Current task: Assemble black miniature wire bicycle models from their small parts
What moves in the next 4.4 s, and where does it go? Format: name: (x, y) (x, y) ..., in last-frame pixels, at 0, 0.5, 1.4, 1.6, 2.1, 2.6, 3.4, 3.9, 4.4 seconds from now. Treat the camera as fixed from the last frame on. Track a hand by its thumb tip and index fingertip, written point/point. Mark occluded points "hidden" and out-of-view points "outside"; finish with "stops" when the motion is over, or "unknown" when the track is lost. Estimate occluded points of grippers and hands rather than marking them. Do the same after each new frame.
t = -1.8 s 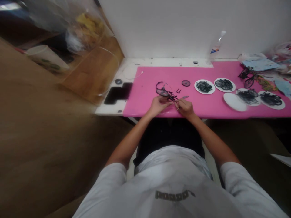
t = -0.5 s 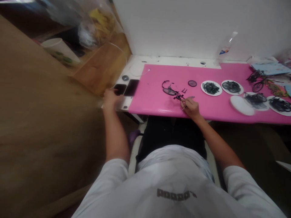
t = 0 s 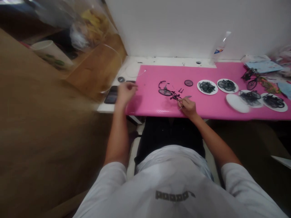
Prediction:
black miniature bicycle frame with front wheel: (171, 94) (170, 94) (165, 91) (164, 91) (164, 90) (158, 86) (157, 85) (157, 84) (162, 87)
small dark screwdriver: (181, 102) (179, 102) hidden hidden hidden hidden hidden (196, 97) (196, 97)
right hand: (178, 101)/(180, 106) (177, 102)/(178, 107) (192, 95)/(188, 97) (196, 91)/(194, 94) (194, 95)/(195, 96) (190, 94)/(190, 92) (181, 94)/(179, 92) (180, 91)/(177, 89) (173, 91)/(170, 95)

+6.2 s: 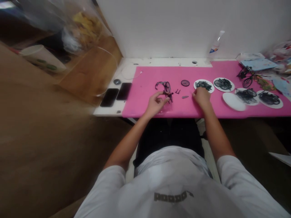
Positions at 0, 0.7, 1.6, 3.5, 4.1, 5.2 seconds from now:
small dark screwdriver: (189, 94) (177, 89) (177, 89) (176, 91) (177, 90) (188, 90)

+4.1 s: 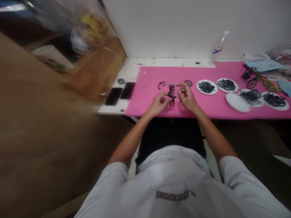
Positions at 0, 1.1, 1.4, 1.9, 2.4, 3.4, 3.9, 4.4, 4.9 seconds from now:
black miniature bicycle frame with front wheel: (172, 94) (168, 92) (163, 88) (158, 88) (154, 88) (154, 88) (155, 87) (163, 88) (168, 92)
small dark screwdriver: (180, 90) (191, 90) (191, 90) (191, 90) (191, 90) (192, 92) stops
small gray bicycle part: hidden (187, 97) (187, 97) (187, 97) (187, 97) (186, 96) (191, 86) (181, 89) (178, 95)
left hand: (172, 99)/(172, 96) (170, 96)/(169, 93) (166, 93)/(164, 91) (162, 92)/(161, 91) (158, 91)/(156, 90) (158, 90)/(156, 90) (159, 89)/(157, 89) (169, 94)/(166, 92) (174, 98)/(171, 96)
right hand: (178, 91)/(177, 87) (190, 91)/(188, 90) (190, 92)/(188, 91) (190, 91)/(188, 91) (190, 91)/(188, 91) (185, 94)/(188, 94) (191, 86)/(189, 85) (180, 91)/(180, 86) (175, 96)/(177, 95)

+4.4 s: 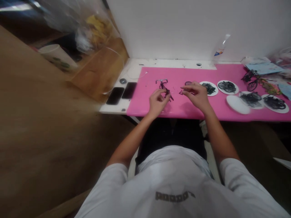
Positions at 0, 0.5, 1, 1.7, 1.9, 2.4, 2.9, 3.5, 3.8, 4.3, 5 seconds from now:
black miniature bicycle frame with front wheel: (165, 89) (170, 93) (171, 94) (171, 94) (171, 94) (171, 95) (171, 95) (171, 95) (172, 96) (160, 90) (144, 81)
small gray bicycle part: (183, 90) (179, 95) (178, 96) (178, 97) (178, 97) (178, 97) (179, 96) (176, 97) (175, 94) hidden hidden
left hand: (170, 94)/(168, 92) (175, 98)/(172, 97) (176, 98)/(173, 98) (175, 99)/(173, 98) (176, 99)/(174, 98) (177, 99)/(173, 98) (177, 100)/(173, 98) (177, 99)/(173, 99) (175, 98)/(172, 99) unknown
right hand: (181, 92)/(181, 87) (177, 96)/(179, 95) (176, 96)/(176, 97) (178, 96)/(176, 97) (178, 96)/(176, 97) (177, 96)/(176, 97) (178, 94)/(177, 95) (174, 98)/(175, 98) (174, 97)/(174, 93) (173, 98)/(172, 98) (157, 95)/(157, 91)

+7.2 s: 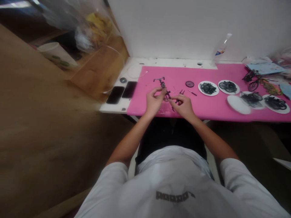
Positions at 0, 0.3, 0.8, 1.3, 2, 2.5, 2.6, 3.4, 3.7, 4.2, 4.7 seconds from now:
black miniature bicycle frame with front wheel: (165, 90) (165, 89) (164, 89) (162, 88) (166, 91) (170, 93) stops
curved black fender piece: (176, 104) (175, 104) (174, 102) (173, 100) (175, 95) (176, 97) (177, 98) (181, 98) (180, 100) (180, 102) (179, 98)
left hand: (168, 88)/(166, 90) (168, 88)/(166, 89) (167, 87)/(165, 89) (166, 88)/(164, 89) (170, 91)/(169, 91) (174, 94)/(172, 94) (174, 94)/(172, 94) (174, 92)/(172, 94) stops
right hand: (168, 100)/(168, 99) (169, 99)/(169, 99) (167, 99)/(169, 99) (176, 98)/(172, 98) (178, 94)/(174, 95) (176, 96)/(173, 99) (175, 97)/(173, 98) (175, 96)/(175, 97) (175, 97)/(175, 98) (174, 100)/(174, 99) (176, 98)/(174, 97)

